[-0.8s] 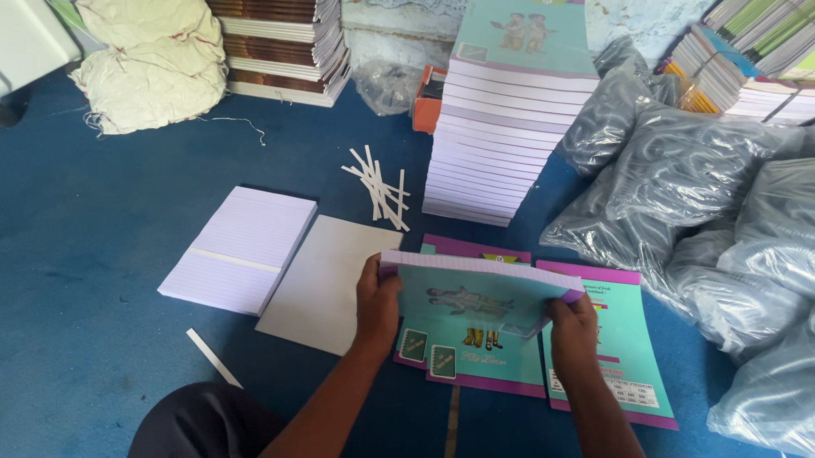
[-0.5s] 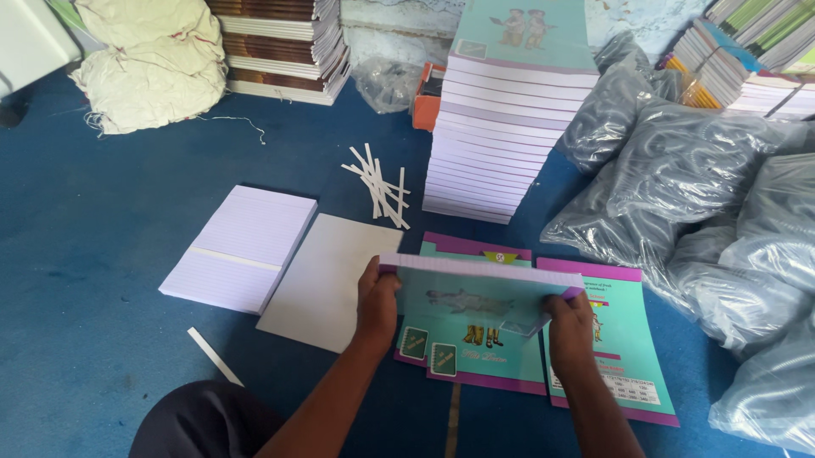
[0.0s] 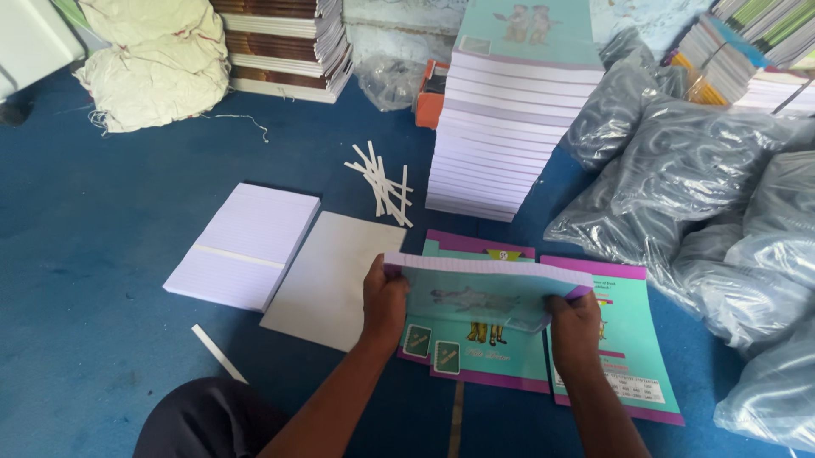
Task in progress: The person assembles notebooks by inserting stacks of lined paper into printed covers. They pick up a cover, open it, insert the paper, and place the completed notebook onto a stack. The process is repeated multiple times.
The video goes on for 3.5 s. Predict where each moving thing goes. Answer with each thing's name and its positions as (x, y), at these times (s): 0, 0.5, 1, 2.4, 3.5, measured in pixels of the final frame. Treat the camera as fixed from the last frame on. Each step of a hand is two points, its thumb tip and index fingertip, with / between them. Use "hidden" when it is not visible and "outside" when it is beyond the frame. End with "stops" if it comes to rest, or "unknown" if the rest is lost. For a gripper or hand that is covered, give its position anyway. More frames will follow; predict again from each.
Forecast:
teal and purple notebook with cartoon cover: (481, 295) (480, 296) (472, 295) (485, 253) (498, 269)
left hand: (403, 284)/(408, 272) (405, 278)/(410, 270) (404, 279)/(410, 272) (444, 265)/(442, 248) (451, 277)/(442, 263)
right hand: (550, 300)/(547, 290) (545, 290)/(609, 248) (455, 295)/(469, 242) (516, 251)/(514, 234) (524, 286)/(536, 274)

